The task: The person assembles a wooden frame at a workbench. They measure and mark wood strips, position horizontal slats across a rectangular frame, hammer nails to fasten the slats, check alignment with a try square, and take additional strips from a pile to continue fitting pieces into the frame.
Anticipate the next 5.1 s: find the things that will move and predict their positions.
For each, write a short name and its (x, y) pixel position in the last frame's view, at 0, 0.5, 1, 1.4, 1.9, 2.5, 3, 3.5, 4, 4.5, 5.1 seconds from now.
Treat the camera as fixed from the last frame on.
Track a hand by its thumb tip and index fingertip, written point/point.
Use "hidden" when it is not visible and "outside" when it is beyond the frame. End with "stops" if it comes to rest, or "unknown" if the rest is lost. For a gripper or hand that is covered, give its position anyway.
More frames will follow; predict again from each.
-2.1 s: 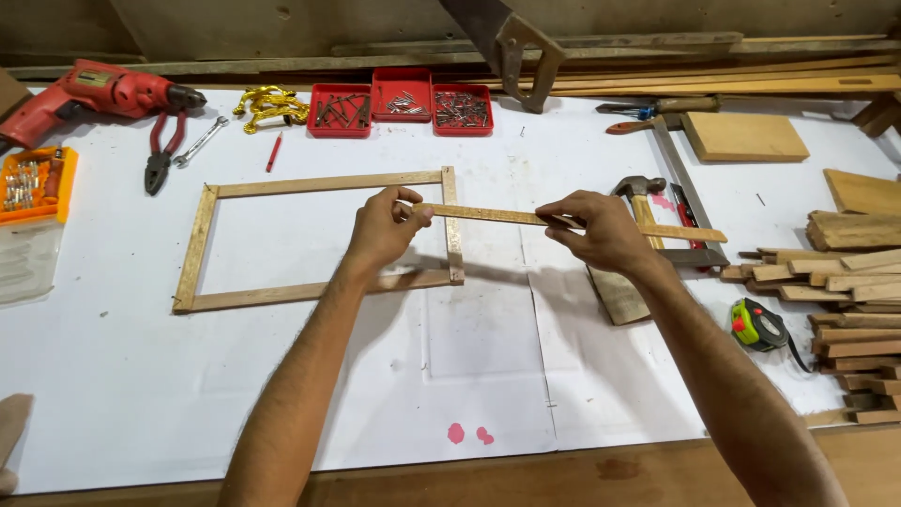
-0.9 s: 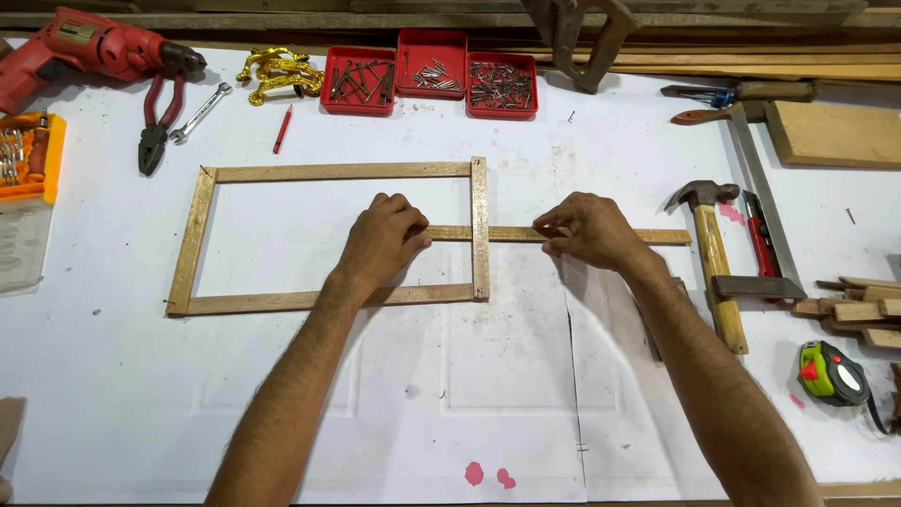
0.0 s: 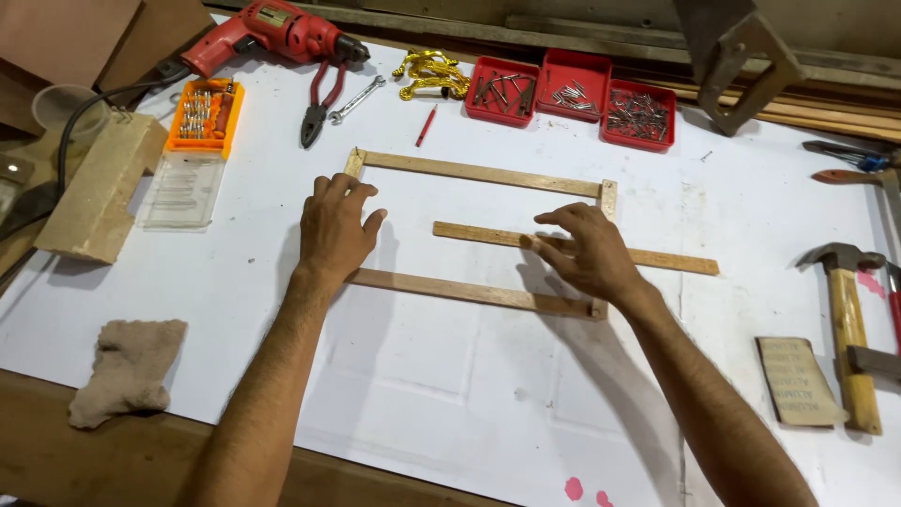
thin wooden slat: (574, 248) (568, 257) (509, 256) (499, 253) (503, 254) (500, 247) stops
rectangular wooden frame: (472, 232) (478, 243) (487, 249) (493, 249) (497, 244) (495, 248) (494, 253) stops
left hand: (381, 216)/(373, 195) (354, 229)/(338, 204) (358, 222)/(353, 213) (363, 222)/(359, 212) (360, 217)/(355, 204) (359, 248)/(358, 217) (389, 209)/(378, 195) (590, 261)/(590, 241) (597, 267)/(595, 250) stops
right hand: (535, 247)/(540, 223) (510, 257)/(508, 245) (452, 255)/(450, 241) (442, 253)/(438, 237) (443, 247)/(442, 236) (441, 245)/(439, 229) (499, 240)/(502, 212) (636, 283)/(659, 262) (628, 285)/(643, 274) (629, 287)/(643, 276) (630, 293)/(647, 282)

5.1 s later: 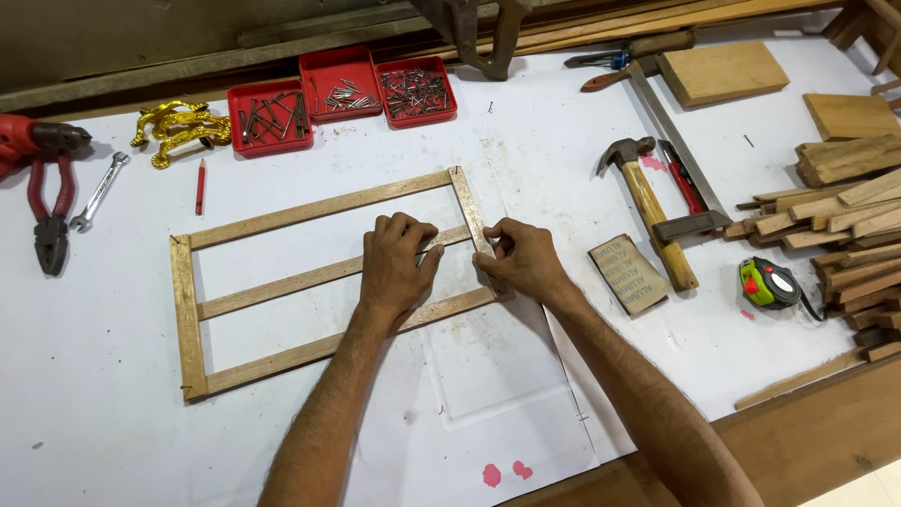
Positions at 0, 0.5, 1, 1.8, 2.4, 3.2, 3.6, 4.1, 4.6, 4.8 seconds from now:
red tray with a few short silver nails: (341, 85) (341, 85) (341, 85) (341, 85) (330, 82) (339, 103) (332, 109) stops
small nail: hidden hidden hidden hidden hidden hidden hidden (418, 144) (581, 189) (608, 180)
left hand: (442, 250)/(434, 236) (427, 243)/(412, 215) (385, 164)/(372, 150) (409, 103)/(402, 96) (405, 95)/(399, 89) (371, 132)/(371, 120) (373, 130)/(369, 120) (416, 149)/(416, 143) (581, 193)/(578, 186) (610, 183)/(605, 179)
right hand: (477, 257)/(488, 239) (482, 247)/(501, 228) (480, 175)/(491, 169) (446, 102)/(441, 98) (430, 120)/(431, 105) (438, 124)/(441, 120) (440, 122)/(446, 115) (467, 152)/(469, 142) (619, 228)/(620, 216) (634, 211)/(651, 181)

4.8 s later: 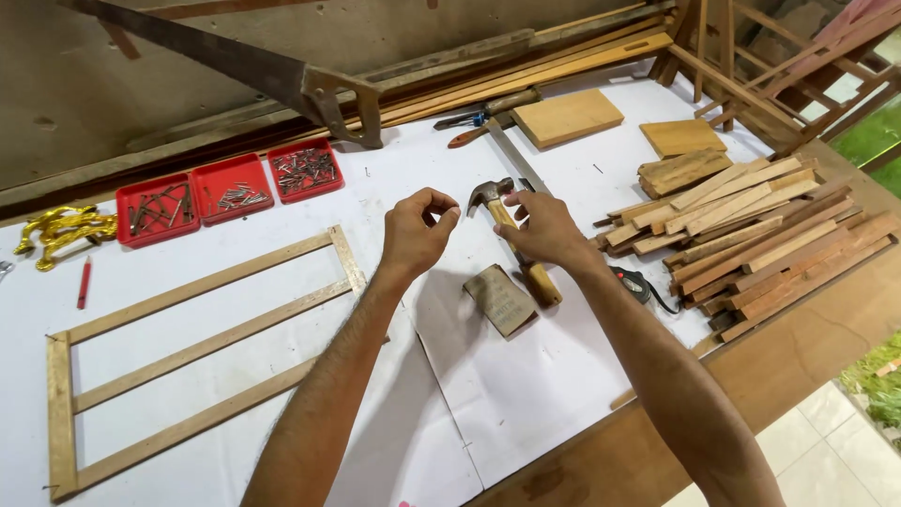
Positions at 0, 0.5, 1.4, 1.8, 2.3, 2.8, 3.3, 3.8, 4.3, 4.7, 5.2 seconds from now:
thin wooden slat: (225, 338) (225, 338) (225, 338) (225, 338) (225, 338) (225, 338) (225, 338) (225, 338) (205, 357) (176, 367) (159, 376)
claw hammer with wooden handle: (517, 242) (529, 249) (355, 273) (127, 372) (152, 354) (162, 353) (205, 335) (194, 345) stops
small nail: (456, 208) (468, 208) (160, 290) outside (51, 410) (56, 405) (57, 408) (57, 409) (57, 410) (59, 411) (64, 417)
left hand: (456, 210)/(454, 208) (467, 209)/(464, 211) (158, 295)/(158, 288) outside (46, 416)/(47, 414) (51, 409)/(56, 409) (51, 419)/(56, 412) (48, 418)/(54, 413) (51, 418)/(55, 413) (53, 418)/(57, 413) (63, 423)/(64, 422)
right hand: (497, 230)/(509, 203) (502, 220)/(514, 217) (277, 224)/(293, 249) outside/(44, 369) (72, 357)/(101, 360) (85, 357)/(119, 364) (140, 346)/(164, 331) (116, 401)/(107, 373) (115, 412)/(101, 401) (108, 413)/(93, 402) (182, 358)/(192, 324)

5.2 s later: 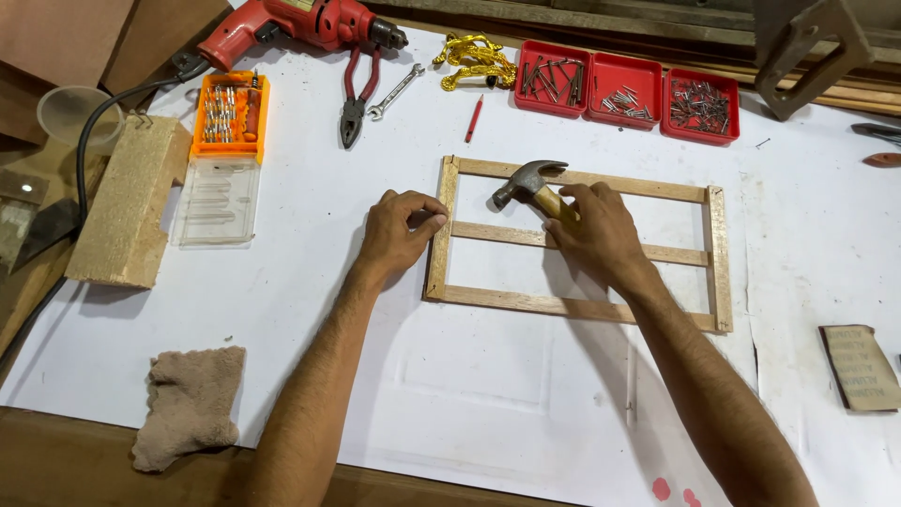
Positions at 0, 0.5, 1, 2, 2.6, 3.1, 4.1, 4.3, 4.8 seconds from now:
claw hammer with wooden handle: (580, 230) (585, 231) (555, 224) (527, 238) (535, 247) (535, 245) (526, 239) (525, 228) (513, 229)
left hand: (446, 221)/(444, 219) (448, 225)/(446, 221) (449, 226)/(445, 223) (451, 224)/(442, 222) (452, 228)/(445, 222) (449, 227)/(443, 225) (449, 249)/(441, 202) stops
right hand: (546, 224)/(564, 196) (549, 223)/(565, 205) (520, 221)/(524, 178) (510, 240)/(502, 191) (507, 253)/(491, 206) (509, 248)/(498, 201) (503, 244)/(491, 203) (509, 235)/(500, 193) (496, 237)/(482, 195)

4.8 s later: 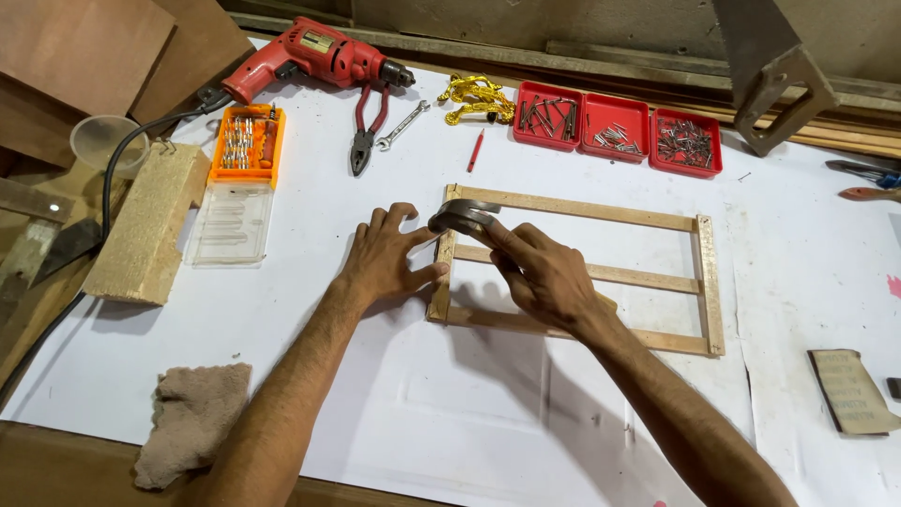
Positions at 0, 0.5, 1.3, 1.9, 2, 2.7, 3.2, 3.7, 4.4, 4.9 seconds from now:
thin wooden slat: (577, 269) (577, 269) (577, 269) (577, 269) (577, 269) (577, 269) (577, 269) (577, 269) (561, 273) (557, 271)
claw hammer with wooden handle: (515, 249) (527, 254) (527, 259) (529, 257) (532, 255) (645, 279) (857, 363) (812, 388) (801, 387) (801, 387)
left hand: (448, 276)/(437, 235) (449, 277)/(440, 231) (448, 277)/(440, 231) (445, 277)/(442, 231) (444, 279)/(441, 231) (473, 244)/(467, 222) (670, 282)/(667, 262) (678, 306)/(680, 285) (683, 295)/(678, 283) (687, 296)/(684, 280)
right hand: (498, 259)/(485, 220) (506, 261)/(495, 224) (506, 267)/(491, 232) (504, 263)/(493, 224) (509, 259)/(503, 220) (623, 280)/(629, 227) (839, 345)/(849, 311) (804, 358)/(818, 351) (719, 313)/(729, 295) (724, 314)/(733, 297)

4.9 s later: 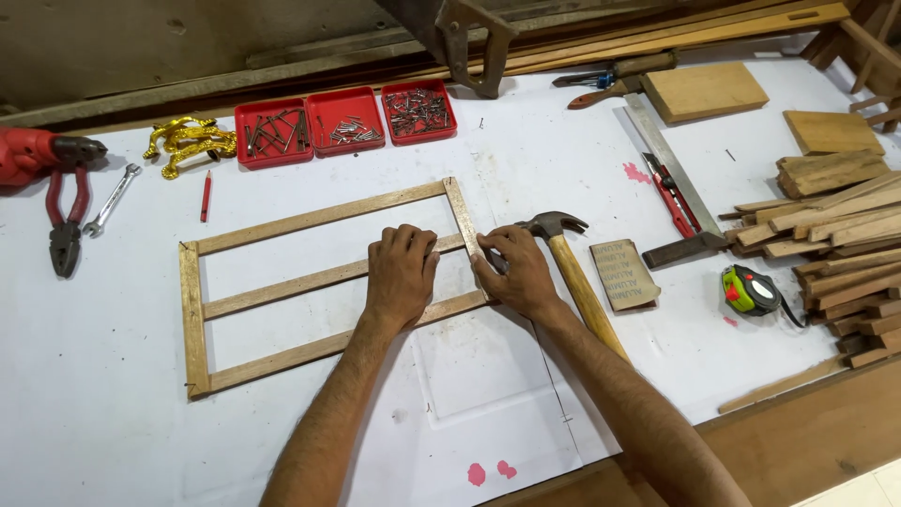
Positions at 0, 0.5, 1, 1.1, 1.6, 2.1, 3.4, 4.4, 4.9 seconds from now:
green and black tape measure: (750, 292) (750, 292) (750, 305) (749, 309) (744, 319) (758, 332) (340, 356) (477, 330) (480, 326)
left hand: (438, 255)/(433, 241) (553, 277)/(556, 251) (705, 322)/(737, 284) (708, 325)/(750, 284) (707, 325)/(737, 295) (729, 337)/(771, 308) (262, 279)/(260, 266) (451, 249)/(445, 241) (438, 239)/(443, 237)
right hand: (475, 259)/(480, 239) (602, 278)/(608, 256) (729, 317)/(775, 280) (726, 320)/(775, 287) (737, 336)/(786, 297) (733, 334)/(776, 305) (306, 334)/(305, 344) (466, 288)/(460, 315) (467, 285)/(464, 313)

